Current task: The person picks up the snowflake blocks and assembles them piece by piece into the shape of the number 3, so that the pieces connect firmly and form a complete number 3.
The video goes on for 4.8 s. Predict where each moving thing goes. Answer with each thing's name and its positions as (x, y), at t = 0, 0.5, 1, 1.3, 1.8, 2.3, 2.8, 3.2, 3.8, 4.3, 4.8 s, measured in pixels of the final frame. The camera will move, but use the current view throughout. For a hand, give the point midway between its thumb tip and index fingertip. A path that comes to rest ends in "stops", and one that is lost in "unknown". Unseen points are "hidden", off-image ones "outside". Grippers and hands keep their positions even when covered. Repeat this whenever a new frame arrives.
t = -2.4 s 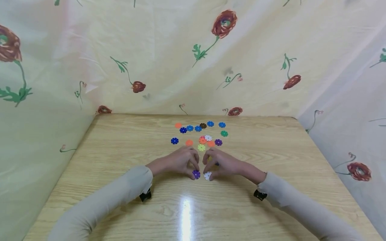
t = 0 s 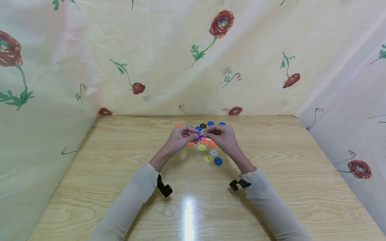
purple snowflake block: (198, 137) (187, 137) (184, 136) (185, 137) (189, 136) (190, 136) (190, 136) (188, 144) stops
white snowflake block: (201, 135) (193, 135) (190, 134) (191, 134) (195, 134) (196, 134) (196, 135) (192, 139) (187, 138) stops
yellow snowflake block: (209, 159) (209, 159) (209, 159) (207, 157) (205, 134) (201, 132) (200, 131) (195, 135) (190, 132) stops
blue snowflake block: (218, 161) (218, 161) (218, 161) (218, 161) (218, 161) (218, 161) (218, 161) (218, 161) (218, 161) (217, 160) (207, 137)
left hand: (204, 135) (195, 135) (191, 134) (191, 135) (194, 134) (198, 134) (200, 135) (201, 136) (195, 134) (196, 133) (195, 131)
right hand: (209, 134) (214, 146) (212, 160) (212, 155) (212, 132) (209, 130) (208, 130) (203, 132) (220, 159) (222, 161) (214, 137)

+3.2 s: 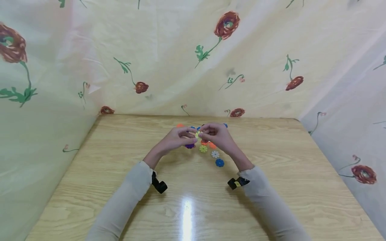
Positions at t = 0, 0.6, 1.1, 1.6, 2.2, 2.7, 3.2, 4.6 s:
purple snowflake block: (190, 145) (186, 144) (188, 144) (188, 143) (189, 142) (188, 140) (188, 140) (181, 140)
white snowflake block: (194, 140) (189, 139) (191, 138) (190, 137) (192, 136) hidden hidden (183, 135)
yellow snowflake block: (198, 135) (193, 132) (194, 131) (192, 130) (195, 129) (195, 129) (195, 129) (187, 128)
blue snowflake block: (220, 163) (220, 163) (220, 161) (210, 137) (204, 127) (202, 129) (201, 129) (191, 125)
left hand: (203, 136) (197, 135) (199, 134) (198, 132) (201, 132) (201, 129) (200, 128) (192, 126)
right hand: (206, 133) (222, 160) (224, 162) (217, 138) (212, 127) (209, 129) (206, 129) (212, 137)

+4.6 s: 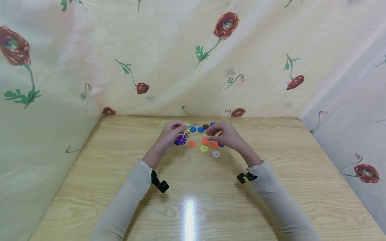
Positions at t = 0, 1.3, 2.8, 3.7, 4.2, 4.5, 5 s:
white snowflake block: (216, 154) (205, 126) (201, 120) (197, 120) (192, 117) stops
left hand: (193, 126) (191, 122) (199, 121) (199, 119) stops
right hand: (212, 137) (213, 124) (208, 119) (204, 126) (208, 151) (210, 153) (215, 154)

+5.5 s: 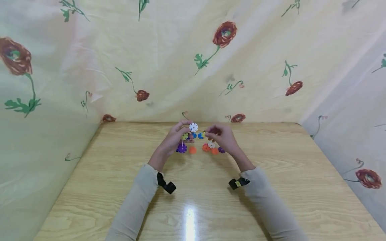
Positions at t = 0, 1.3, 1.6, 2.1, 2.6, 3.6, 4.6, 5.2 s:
purple snowflake block: (182, 148) (187, 155) (182, 154) (182, 154) (183, 155) (184, 154) (181, 152) (188, 153)
yellow snowflake block: (205, 133) (200, 132) (196, 132) (195, 133) (197, 133) (197, 131) stops
purple snowflake block: (221, 150) (221, 150) (221, 150) (222, 149) (220, 142) (203, 131) stops
right hand: (212, 134) (206, 132) (215, 135) (227, 151) (227, 141) (210, 129) stops

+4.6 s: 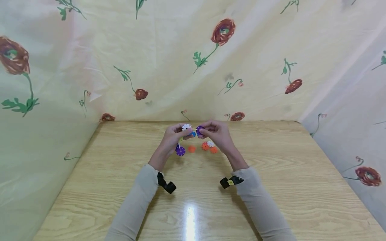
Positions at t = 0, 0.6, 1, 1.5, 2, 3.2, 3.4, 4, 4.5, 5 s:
purple snowflake block: (180, 151) (187, 152) (188, 158) (185, 158) (183, 157) (191, 155) (191, 156) (193, 158) stops
white snowflake block: (179, 146) (185, 146) (185, 152) (183, 153) (181, 152) (186, 151) (187, 151) (187, 154) stops
yellow snowflake block: hidden (184, 140) (183, 146) (180, 146) (179, 146) (181, 146) (182, 146) (182, 150) (183, 152) (183, 153)
white snowflake block: (186, 128) (188, 127) (186, 131) (184, 134) (183, 134) (183, 136) (184, 136) (183, 138) stops
purple snowflake block: (200, 130) (200, 128) (199, 130) (197, 130) (196, 129) (192, 126) (192, 126) (190, 128) stops
orange snowflake block: (214, 149) (214, 149) (214, 149) (214, 149) (213, 149) (200, 126) (199, 126) (198, 128) stops
right hand: (206, 129) (206, 127) (206, 128) (219, 146) (221, 151) (208, 125) (207, 126) (204, 127) stops

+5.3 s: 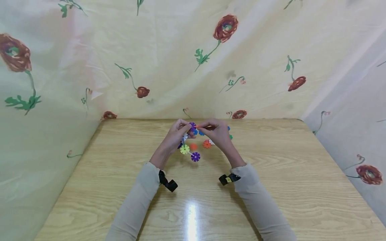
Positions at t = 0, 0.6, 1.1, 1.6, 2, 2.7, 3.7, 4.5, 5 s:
purple snowflake block: (195, 157) (189, 157) (187, 159) (189, 158) (191, 156) (192, 156) (191, 159) (195, 159) (199, 157)
blue snowflake block: (183, 142) (178, 142) (178, 142) (179, 143) (180, 142) (180, 142) (180, 145) (182, 146) (184, 150)
white snowflake block: (185, 137) (181, 137) (181, 136) (182, 137) (181, 137) (181, 137) (182, 139) (182, 141) (181, 145)
purple snowflake block: (192, 127) (189, 126) (189, 127) (190, 128) (189, 126) (188, 125) (188, 128) (187, 128) (185, 132)
white snowflake block: (212, 142) (212, 142) (212, 142) (214, 142) (204, 126) (202, 124) (201, 126) (199, 126) (195, 125)
right hand: (204, 127) (212, 131) (218, 142) (221, 140) (210, 125) (208, 123) (207, 125) stops

